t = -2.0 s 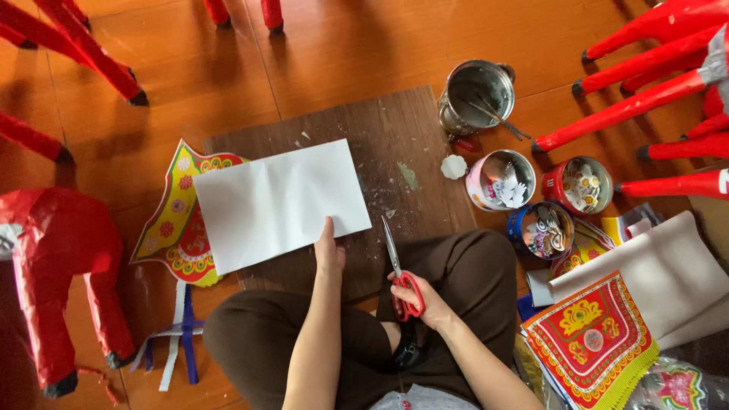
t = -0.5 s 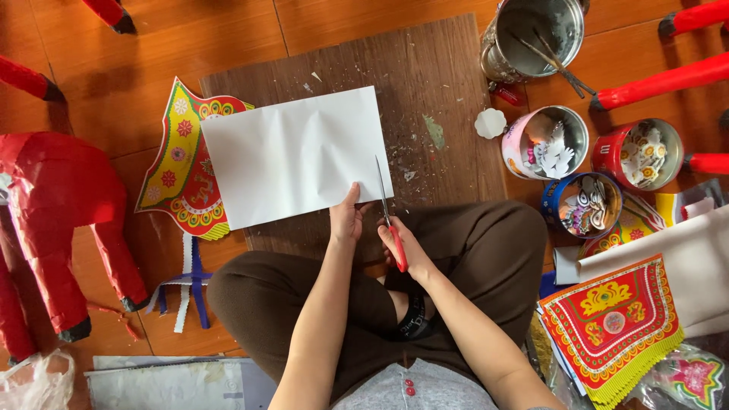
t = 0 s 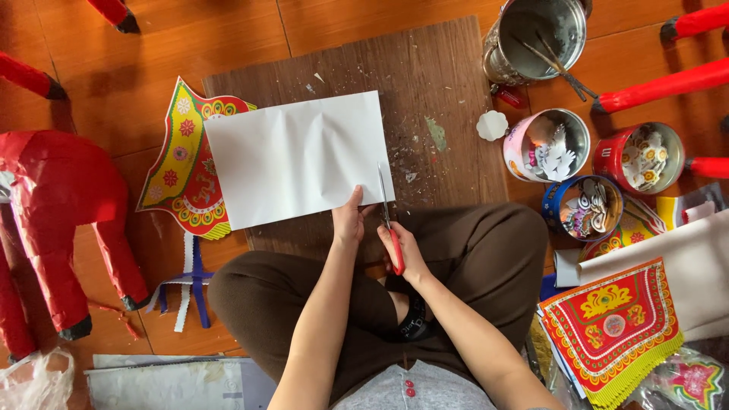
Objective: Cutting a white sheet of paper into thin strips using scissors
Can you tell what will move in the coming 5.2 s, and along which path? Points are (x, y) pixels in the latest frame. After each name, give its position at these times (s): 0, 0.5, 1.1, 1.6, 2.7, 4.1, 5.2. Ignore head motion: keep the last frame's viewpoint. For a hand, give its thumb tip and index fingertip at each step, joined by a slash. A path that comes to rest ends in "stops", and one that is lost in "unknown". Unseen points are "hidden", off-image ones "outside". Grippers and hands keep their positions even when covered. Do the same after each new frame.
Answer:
red-handled scissors: (388, 225) (392, 216) (395, 199) (395, 175) (391, 162) (388, 221) (394, 213)
white paper sheet: (300, 161) (310, 161) (315, 167) (314, 166) (310, 165) (300, 161) (315, 164)
left hand: (359, 181)/(351, 181) (369, 187)/(359, 187) (375, 193)/(364, 191) (376, 189)/(364, 188) (366, 190)/(351, 186) (358, 182)/(350, 189) (370, 189)/(361, 190)
right hand: (379, 228)/(376, 231) (382, 214)/(379, 228) (384, 197)/(383, 210) (383, 172)/(384, 186) (376, 160)/(385, 175) (378, 224)/(376, 228) (383, 210)/(383, 224)

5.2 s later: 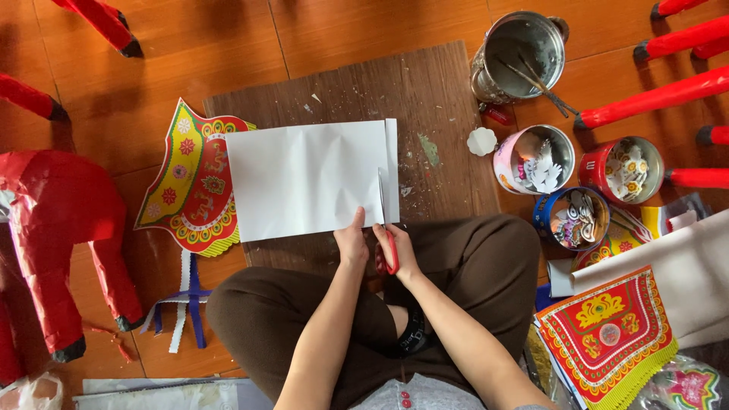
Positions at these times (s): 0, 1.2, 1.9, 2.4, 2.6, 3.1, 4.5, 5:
red-handled scissors: (385, 225) (386, 177) (398, 232) (378, 237) (380, 237) (380, 239) (378, 205) (374, 187)
white paper sheet: (309, 180) (310, 184) (292, 169) (298, 171) (299, 172) (300, 175) (312, 181) (307, 185)
left hand: (362, 203)/(353, 205) (365, 209)/(353, 207) (349, 198)/(346, 206) (358, 200)/(356, 214) (360, 202)/(358, 214) (362, 201)/(359, 210) (360, 208)/(356, 218) (358, 212)/(358, 225)
right hand: (375, 223)/(375, 237) (375, 175)/(377, 191) (394, 234)/(385, 242) (366, 241)/(367, 244) (369, 240)/(369, 244) (368, 240)/(370, 250) (369, 204)/(371, 217) (363, 186)/(367, 200)

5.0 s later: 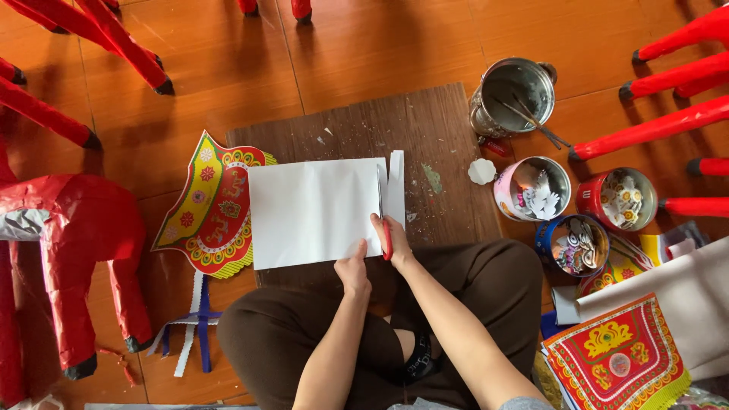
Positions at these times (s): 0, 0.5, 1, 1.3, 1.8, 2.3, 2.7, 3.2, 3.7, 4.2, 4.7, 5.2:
red-handled scissors: (382, 216) (385, 204) (380, 209) (381, 208) (411, 270) (395, 279) (392, 265) (392, 265) (391, 257) (389, 247) (387, 242) (386, 226)
left hand: (366, 239)/(366, 252) (368, 238)/(369, 257) (360, 234)/(360, 245) (346, 222)/(350, 235) (356, 225)/(349, 232) (365, 228)/(359, 235) (365, 228)/(361, 236) (368, 230)/(364, 238) (371, 232)/(364, 245) (375, 234)/(373, 251) stops
right hand: (372, 215)/(375, 229) (373, 202)/(376, 216) (364, 221)/(372, 220) (365, 223)/(372, 219) (407, 271)/(399, 280) (385, 282)/(385, 289) (381, 270)/(381, 272) (383, 267)/(382, 275) (381, 259)/(380, 274) (378, 246)/(379, 262) (377, 242)/(378, 255) (373, 229)/(376, 244)

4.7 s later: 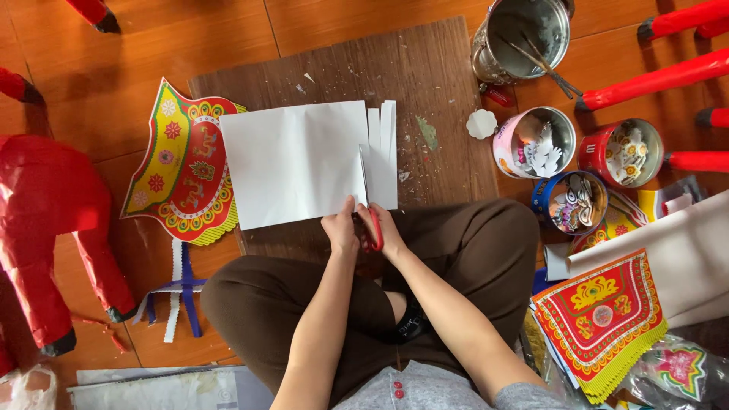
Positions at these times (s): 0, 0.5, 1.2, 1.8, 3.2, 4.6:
red-handled scissors: (368, 204) (366, 188) (362, 169) (360, 169) (372, 222) (370, 195)
left hand: (353, 200)/(354, 216) (352, 200)/(355, 218) (347, 194)/(349, 224) (349, 196)/(341, 197) (334, 188)/(329, 192) (341, 200)/(337, 204)
right hand: (357, 205)/(359, 217) (352, 192)/(357, 207) (350, 170)/(356, 185) (345, 172)/(353, 182) (361, 228)/(360, 231) (364, 197)/(360, 206)

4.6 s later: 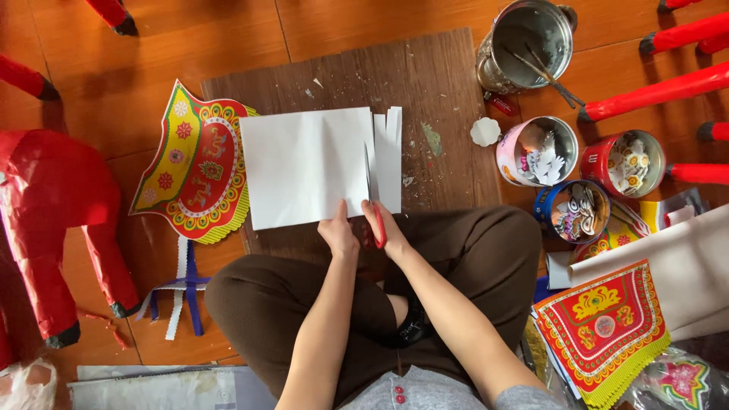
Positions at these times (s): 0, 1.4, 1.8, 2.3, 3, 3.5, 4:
red-handled scissors: (371, 200) (367, 177) (372, 174) (426, 184) (408, 178) (410, 176) (416, 182)
white paper sheet: (309, 167) (302, 180) (282, 159) (207, 186) (196, 192) stops
thin white paper strip: hidden (398, 158) (398, 158) (398, 158) (398, 158) (370, 169) (377, 199)
left hand: (343, 205)/(339, 209) (347, 215)/(350, 230) (331, 190)/(318, 197) (272, 191)/(292, 196) (350, 132)/(337, 118) (348, 127)/(344, 105) (323, 147)/(322, 148)
right hand: (365, 202)/(361, 211) (353, 175)/(356, 181) (363, 182)/(366, 186) (417, 186)/(415, 188) (401, 179)/(397, 188) (399, 176)/(406, 191) (406, 180)/(403, 195)

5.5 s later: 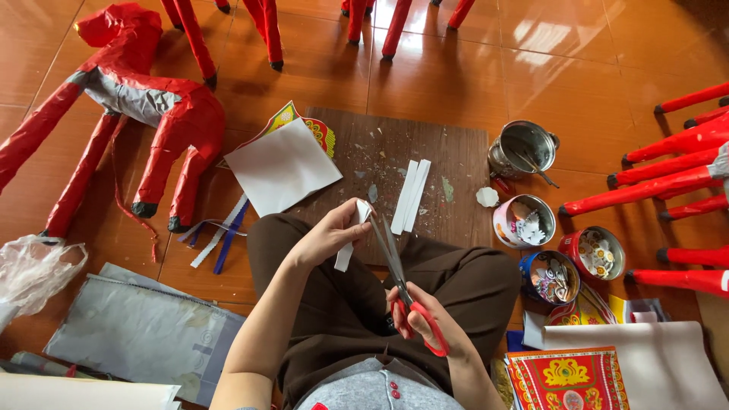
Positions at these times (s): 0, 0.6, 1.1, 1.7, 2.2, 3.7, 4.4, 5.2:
red-handled scissors: (402, 287) (401, 287) (401, 286) (401, 285) (405, 274) (401, 288) (399, 284) (419, 246)
thin white paper strip: (353, 231) (355, 229) (358, 228) (366, 211) (388, 245) (357, 228) (383, 241) (367, 253)
left hand: (372, 223)/(371, 222) (370, 224)/(365, 225) (370, 223)/(368, 223) (368, 226)/(367, 220) (393, 253)/(379, 264) (368, 230)/(361, 231) (382, 250)/(367, 263) (396, 256)/(408, 232)
right hand: (413, 315)/(389, 306) (412, 312)/(388, 304) (412, 310)/(387, 304) (413, 302)/(387, 305) (428, 283)/(386, 282) (415, 311)/(387, 310) (420, 296)/(383, 301) (392, 254)/(409, 232)

